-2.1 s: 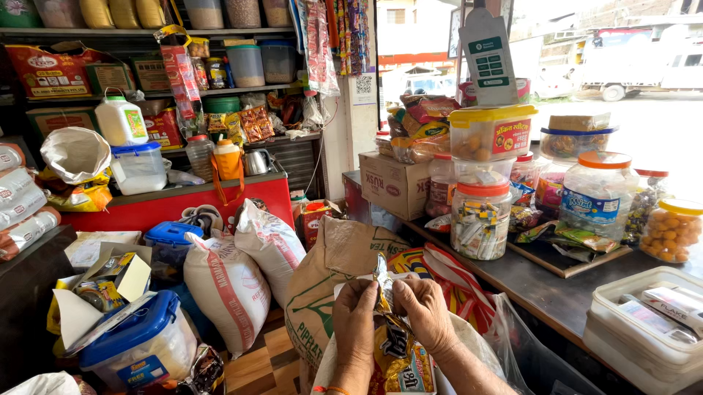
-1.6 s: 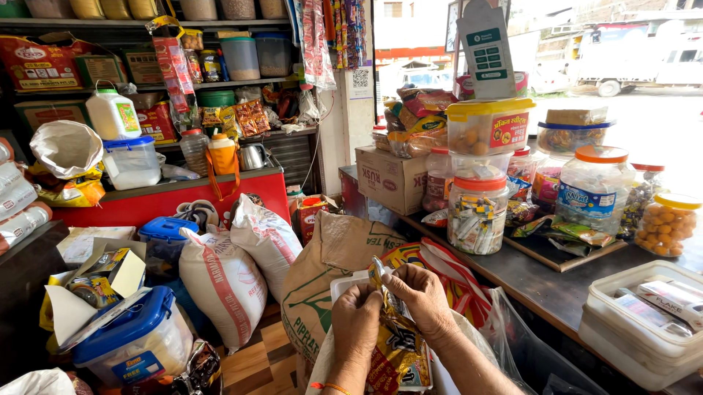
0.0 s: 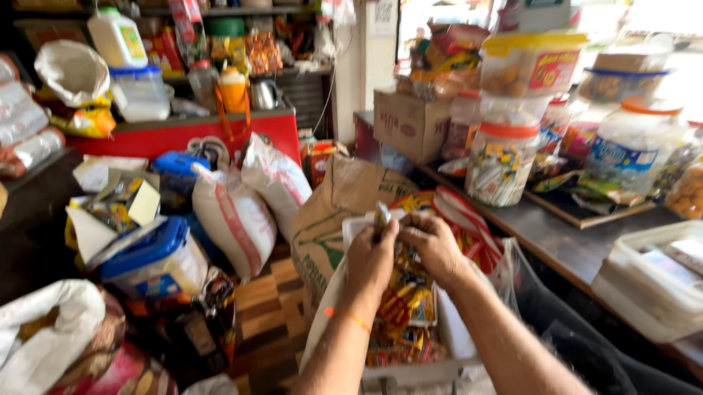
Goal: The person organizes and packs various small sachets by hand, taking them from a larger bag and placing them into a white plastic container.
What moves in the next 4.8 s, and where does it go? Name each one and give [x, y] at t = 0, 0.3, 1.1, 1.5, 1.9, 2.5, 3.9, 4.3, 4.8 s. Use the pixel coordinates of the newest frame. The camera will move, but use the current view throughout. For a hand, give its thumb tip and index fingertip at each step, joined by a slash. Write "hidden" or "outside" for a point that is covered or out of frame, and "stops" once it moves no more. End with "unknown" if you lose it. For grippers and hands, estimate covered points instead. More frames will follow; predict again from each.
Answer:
left hand: [393, 221]/[393, 235] [385, 216]/[389, 227] [381, 217]/[396, 220] [385, 218]/[395, 228] [380, 221]/[392, 232] [388, 223]/[393, 228] [395, 232]/[405, 242] [388, 230]/[395, 236] [389, 225]/[405, 226]
right hand: [399, 230]/[396, 234] [393, 225]/[397, 235] [398, 225]/[396, 232] [399, 228]/[403, 235] [395, 244]/[401, 239] [400, 225]/[408, 228] [400, 227]/[406, 227] [393, 228]/[387, 236] [398, 222]/[391, 238]

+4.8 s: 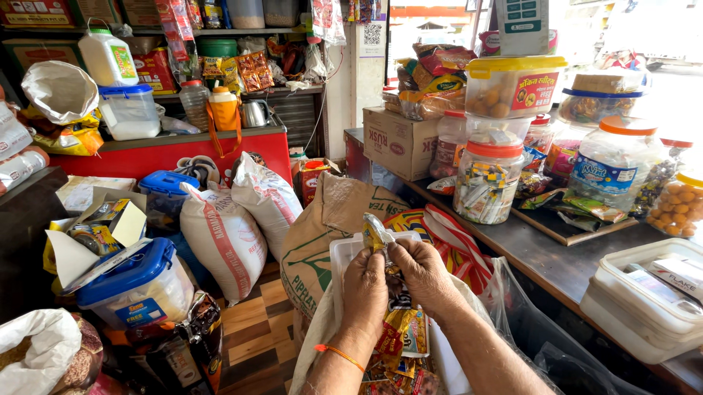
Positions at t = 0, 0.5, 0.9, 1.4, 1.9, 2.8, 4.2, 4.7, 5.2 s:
gold foil Rajshree pouch: [394, 298] [394, 299] [393, 307] [395, 312] [393, 310] [399, 315] [353, 247] [299, 256] [279, 311]
strip of orange and blue sachets: hidden hidden hidden hidden hidden hidden hidden [413, 242] [394, 237]
left hand: [380, 249]/[396, 251] [369, 251]/[385, 256] [384, 250]/[387, 259] [380, 264]/[376, 270] [361, 262]/[358, 270] [373, 245]/[369, 245] [274, 233]/[287, 234] [234, 266]/[239, 265] [218, 299]/[205, 306]
right hand: [390, 246]/[383, 262] [400, 238]/[394, 253] [398, 259]/[405, 250] [393, 261]/[395, 253] [416, 255]/[409, 251] [414, 271]/[409, 266] [406, 257]/[405, 245] [446, 237]/[434, 240] [440, 232]/[428, 232]

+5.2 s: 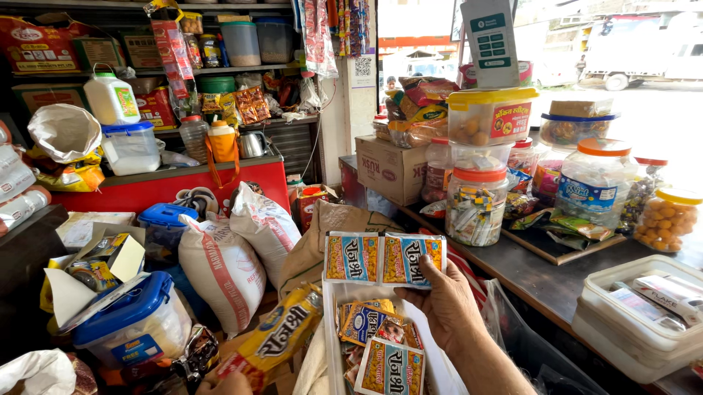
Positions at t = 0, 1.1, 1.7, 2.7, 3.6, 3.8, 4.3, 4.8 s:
strip of orange and blue sachets: [383, 260] [313, 259] [341, 272] [362, 266] [329, 260] [335, 276] [381, 290] [370, 288]
left hand: [214, 328]/[201, 335] [324, 251]/[316, 243] [358, 273]/[348, 256] [345, 285]/[336, 264] [284, 249]/[309, 236] [287, 262]/[315, 247] [353, 278]/[348, 255] [364, 277]/[352, 245]
right hand: [425, 254]/[415, 254] [357, 312]/[355, 250] [359, 318]/[348, 268] [397, 269]/[383, 220] [363, 310]/[349, 272] [379, 289]/[372, 272] [395, 250]/[398, 247] [389, 236]/[393, 232]

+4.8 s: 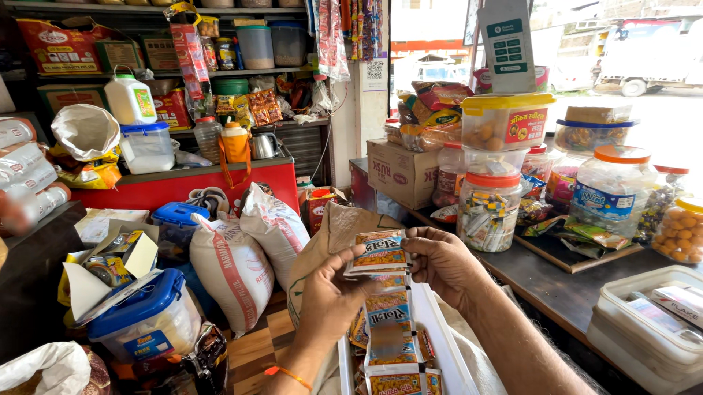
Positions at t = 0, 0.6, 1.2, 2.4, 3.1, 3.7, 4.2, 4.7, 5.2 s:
strip of orange and blue sachets: [384, 291] [366, 273] [365, 245] [360, 254] [357, 257] [360, 244] [384, 269] [377, 280] [386, 297]
left hand: [379, 279]/[367, 248] [307, 208]/[310, 210] [277, 213]/[293, 210] [386, 243]/[351, 218] [343, 250]/[331, 229] [348, 253]/[331, 225] [390, 290]/[374, 247] [409, 319]/[390, 279] [386, 307]/[370, 265]
right hand: [405, 240]/[408, 236] [396, 326]/[402, 301] [409, 264]/[409, 262] [376, 222]/[374, 211] [404, 260]/[389, 247] [405, 255]/[395, 232] [408, 222]/[400, 199] [378, 277]/[370, 226] [396, 305]/[366, 238]

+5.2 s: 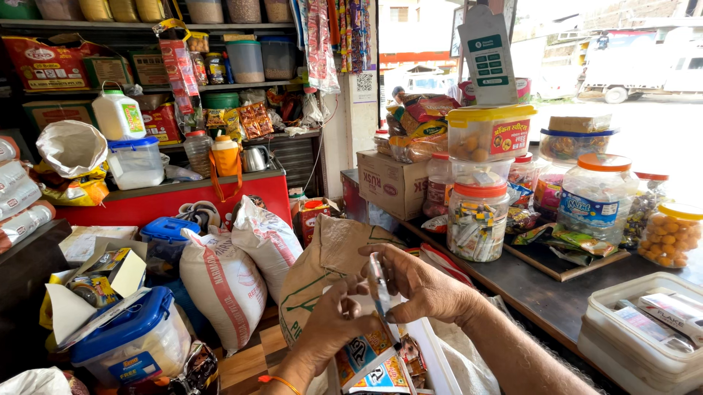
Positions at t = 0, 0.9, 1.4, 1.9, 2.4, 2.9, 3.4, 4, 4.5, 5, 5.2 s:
strip of orange and blue sachets: [380, 313] [380, 325] [372, 333] [364, 341] [364, 341] [363, 334] [364, 323] [337, 324] [275, 327] [338, 360] [344, 355]
left hand: [381, 324]/[364, 280] [343, 278]/[362, 294] [342, 316]/[318, 315] [372, 324]/[370, 320] [364, 328]/[368, 321] [342, 303]/[347, 309] [295, 282]/[309, 280] [300, 264]/[309, 271] [135, 254]/[158, 277] [263, 358]/[260, 359] [315, 337]/[306, 319]
right hand: [390, 322]/[359, 253] [415, 328]/[375, 258] [426, 354]/[401, 318] [403, 335]/[384, 320] [388, 325]/[383, 323] [388, 310]/[392, 318] [396, 312]/[379, 297] [355, 280]/[345, 262] [392, 367]/[376, 360] [392, 338]/[368, 328] [395, 335]/[377, 325]

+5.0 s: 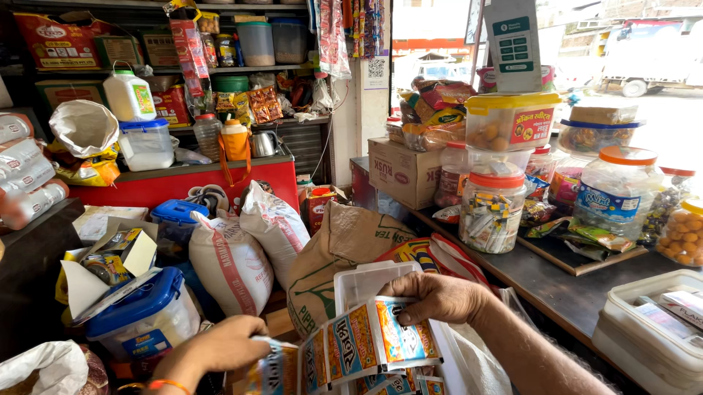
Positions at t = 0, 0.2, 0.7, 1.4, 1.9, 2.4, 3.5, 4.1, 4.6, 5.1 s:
strip of orange and blue sachets: [346, 346] [352, 341] [384, 319] [353, 291] [344, 329] [354, 335] [325, 325] [351, 308] [361, 309] [358, 327]
single orange and blue sachet: hidden hidden hidden hidden hidden hidden [425, 303] [405, 325] [406, 357] [406, 357]
left hand: [270, 341]/[268, 342] [323, 323]/[314, 304] [385, 342]/[372, 282] [351, 272]/[356, 278] [367, 292]/[367, 299] [370, 301]/[352, 312] [331, 282]/[325, 292] [349, 260]/[351, 270] [366, 291]/[365, 286] [367, 314]/[365, 312]
right hand: [402, 326]/[378, 315] [405, 323]/[387, 313] [407, 292]/[390, 278] [420, 251]/[426, 263] [393, 310]/[379, 282] [381, 303]/[391, 313] [407, 272]/[402, 272] [399, 289]/[402, 276] [392, 266]/[387, 276] [398, 294]/[390, 269]

